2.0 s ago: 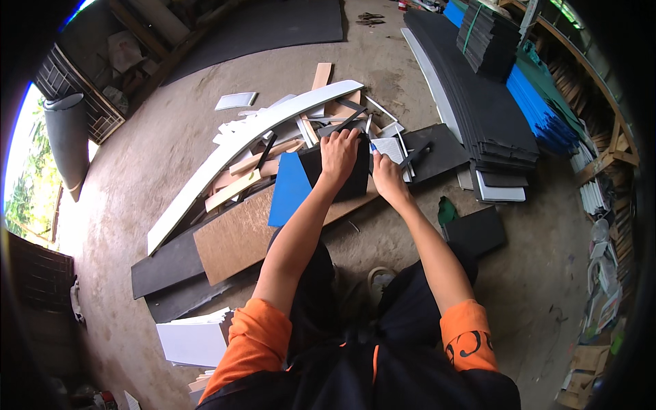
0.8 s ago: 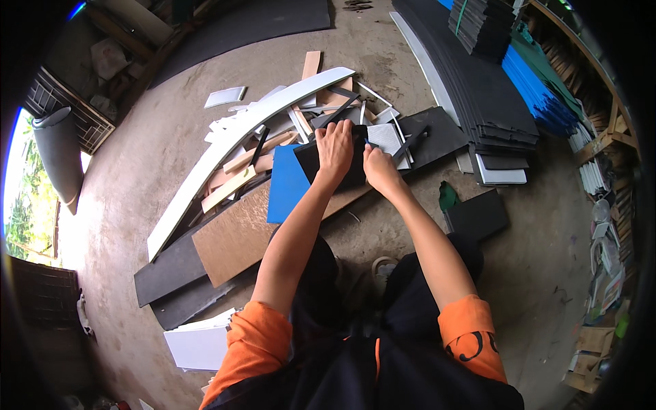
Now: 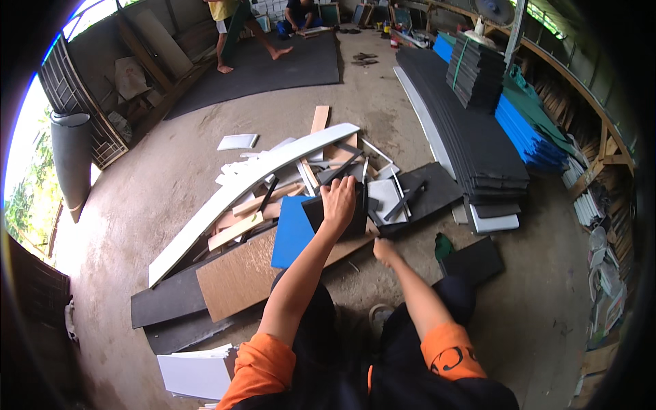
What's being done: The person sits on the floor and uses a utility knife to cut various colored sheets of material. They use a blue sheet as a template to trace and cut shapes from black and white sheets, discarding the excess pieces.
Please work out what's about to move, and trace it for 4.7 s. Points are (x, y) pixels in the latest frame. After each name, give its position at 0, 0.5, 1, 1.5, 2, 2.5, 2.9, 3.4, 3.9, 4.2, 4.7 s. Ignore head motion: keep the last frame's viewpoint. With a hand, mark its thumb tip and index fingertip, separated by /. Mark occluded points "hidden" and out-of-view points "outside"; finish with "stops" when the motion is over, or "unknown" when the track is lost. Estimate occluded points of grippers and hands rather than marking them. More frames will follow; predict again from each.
black rectangular foam sheet: (335, 212) (335, 208) (335, 208) (334, 205) (331, 209) (345, 202) (339, 217) (353, 219) (334, 204) (304, 185) (304, 192)
blue utility knife: (375, 237) (370, 234) (363, 235) (361, 252) (376, 262) (415, 185) (404, 195) (432, 187) (428, 180) (412, 188) (355, 226)
thin black foam strip: hidden hidden hidden hidden hidden hidden hidden (364, 179) (389, 146) (370, 194) (370, 194)
left hand: (356, 193)/(354, 185) (363, 194)/(356, 172) (367, 188)/(358, 181) (367, 190)/(360, 183) (362, 186)/(353, 178) (310, 166)/(299, 171) (298, 172)/(291, 181) (306, 176)/(294, 173) (272, 177)/(271, 183) (265, 201)/(269, 202) (299, 212)/(293, 209)
right hand: (371, 235)/(377, 246) (369, 234)/(372, 249) (363, 237)/(365, 248) (360, 250)/(363, 260) (377, 260)/(380, 270) (400, 202)/(415, 192) (398, 214)/(409, 202) (415, 195)/(422, 191) (414, 180)/(418, 183) (400, 190)/(405, 192) (356, 235)/(363, 227)

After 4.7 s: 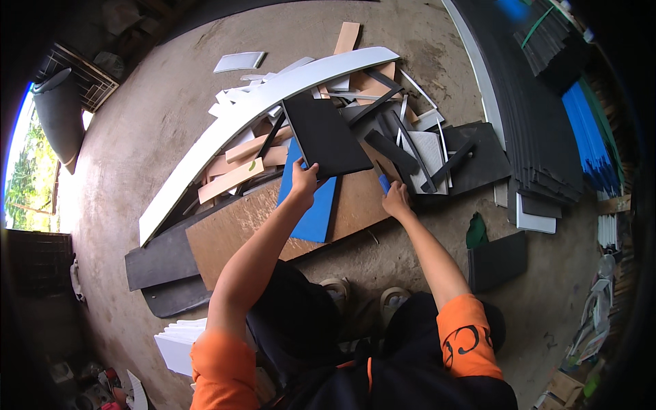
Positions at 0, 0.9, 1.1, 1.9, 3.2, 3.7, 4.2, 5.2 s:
black rectangular foam sheet: (325, 136) (480, 256) (493, 265) (496, 259) hidden hidden (512, 257) (512, 257)
long white foam sheet: (246, 111) (246, 111) (246, 111) (246, 111) (246, 111) (251, 115) (288, 74) (398, 96)
left hand: (316, 165)/(309, 158) (458, 249)/(459, 236) (464, 259)/(471, 244) (464, 255)/(465, 238) (242, 138)/(233, 134) (231, 137)/(225, 147) (219, 120)/(222, 124) (331, 137)/(331, 138)
right hand: (385, 195)/(394, 185) (456, 287)/(462, 279) (468, 292)/(474, 286) (486, 282)/(492, 280) (289, 99)/(289, 93) (296, 89)/(290, 90) (366, 70)/(345, 65) (504, 139)/(516, 134)

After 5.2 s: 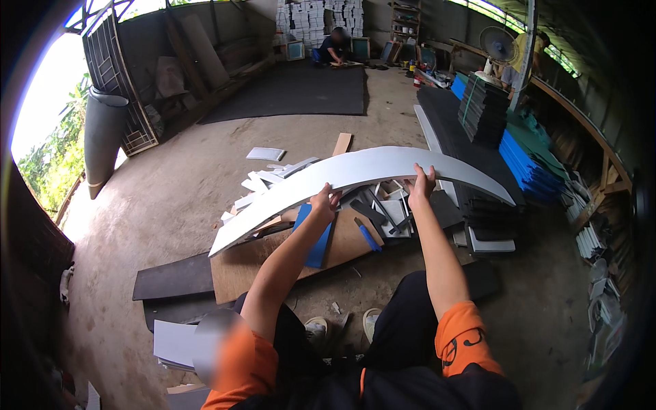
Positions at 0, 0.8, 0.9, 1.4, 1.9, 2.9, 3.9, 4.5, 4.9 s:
blue utility knife: (368, 236) (368, 236) (368, 236) (368, 236) (368, 236) hidden (367, 239) (368, 240) (365, 218)
blue rectangular template sheet: (313, 236) (313, 236) (313, 236) (313, 236) (313, 236) (313, 236) (313, 236) (312, 252) (303, 239)
long white foam sheet: (364, 165) (362, 181) (361, 179) (353, 160) (320, 158) (300, 195) (316, 208) (310, 202) (310, 202)
left hand: (328, 182)/(328, 186) (303, 201)/(301, 206) (305, 199)/(301, 203) (304, 179)/(302, 181) (239, 208)/(243, 215) (280, 209)/(281, 216) (305, 262)/(297, 259) (327, 266)/(317, 248) (308, 246)/(305, 237)
right hand: (416, 167)/(431, 168) (418, 188)/(450, 189) (420, 187)/(448, 196) (422, 165)/(439, 168) (383, 149)/(387, 145) (331, 198)/(333, 201) (374, 244)/(375, 234) (371, 248)/(370, 236) (372, 227)/(374, 220)

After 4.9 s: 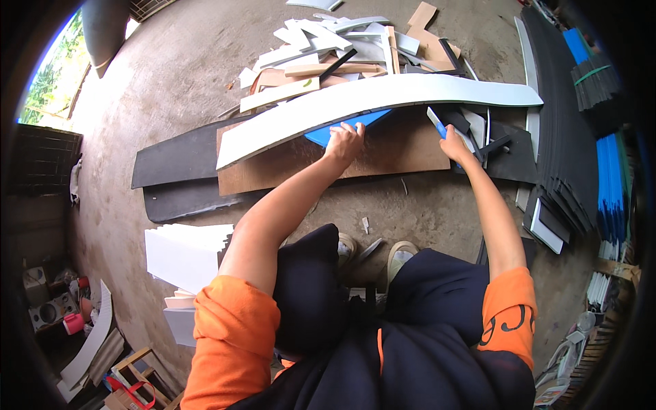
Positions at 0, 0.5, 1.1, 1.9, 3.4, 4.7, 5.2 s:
blue utility knife: (440, 127) (459, 116) (438, 128) (434, 100) (424, 137) (403, 154) (403, 154)
blue rectangular template sheet: (346, 123) (367, 116) (330, 105) (345, 113) (344, 131) (326, 120) (337, 134)
long white foam sheet: (369, 94) (369, 94) (369, 94) (399, 81) (392, 100) (379, 98) (387, 103)
left hand: (351, 137)/(351, 124) (332, 97)/(341, 82) (304, 135)/(302, 120) (253, 143)/(228, 147) (333, 137)/(312, 106) (250, 146)/(241, 146) (278, 156)/(270, 155)
right hand: (442, 139)/(447, 130) (456, 122)/(463, 112) (425, 116)/(430, 120) (422, 97)/(432, 95) (424, 146)/(430, 132) (366, 108)/(372, 96) (375, 115)/(378, 102)

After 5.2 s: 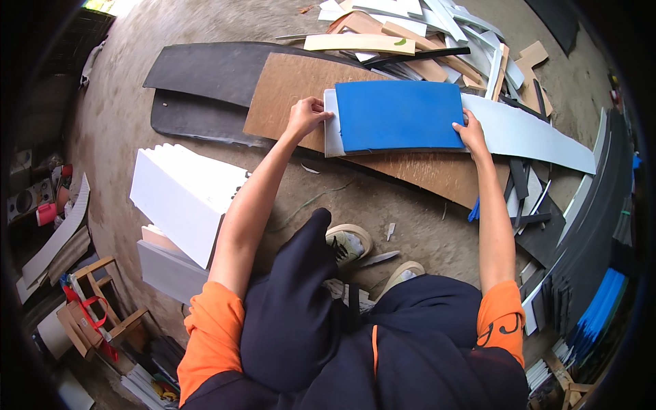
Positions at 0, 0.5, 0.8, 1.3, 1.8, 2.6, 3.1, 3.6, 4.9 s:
blue rectangular template sheet: (400, 116) (416, 121) (408, 123) (408, 126) (410, 124) (407, 122) stops
long white foam sheet: (472, 121) (483, 127) (477, 126) (478, 127) (479, 127) (479, 125) (481, 126) stops
left hand: (333, 115)/(324, 108) (355, 117)/(347, 101) (356, 120)/(347, 103) (354, 124)/(347, 104) (355, 124)/(350, 103) (352, 123)/(347, 101) (360, 140)/(359, 116) (359, 158)/(362, 122) (355, 156)/(360, 122)
right hand: (453, 125)/(462, 112) (467, 134)/(476, 116) (461, 135)/(469, 116) (460, 138)/(468, 119) (463, 137)/(470, 119) (461, 134)/(468, 117) (461, 133)/(468, 116) (470, 135)/(472, 122) (463, 142)/(468, 116)

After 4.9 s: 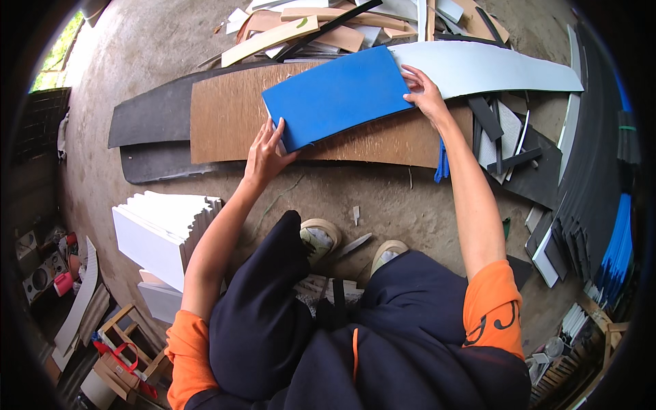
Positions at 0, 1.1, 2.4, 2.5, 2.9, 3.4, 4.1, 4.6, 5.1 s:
blue utility knife: (442, 159) (442, 159) (444, 145) (440, 140) (429, 106) (381, 57) (364, 53) (395, 124) (373, 52)
blue rectangular template sheet: (337, 97) (335, 97) (310, 96) (309, 95) (309, 99) stops
left hand: (294, 151)/(283, 118) (288, 123)/(270, 119) (356, 109)/(338, 62) (362, 114)/(343, 64) (365, 103)/(342, 69) (362, 75)/(339, 52) (357, 66)/(341, 55) (356, 63)/(341, 56) (353, 56)/(342, 58)
right hand: (405, 98)/(402, 68) (403, 95)/(403, 72) (433, 146)/(451, 131) (431, 146)/(446, 133) (421, 110)/(422, 129) (385, 75)/(391, 72) (364, 69)/(374, 66) (393, 137)/(399, 137) (377, 71)/(384, 72)

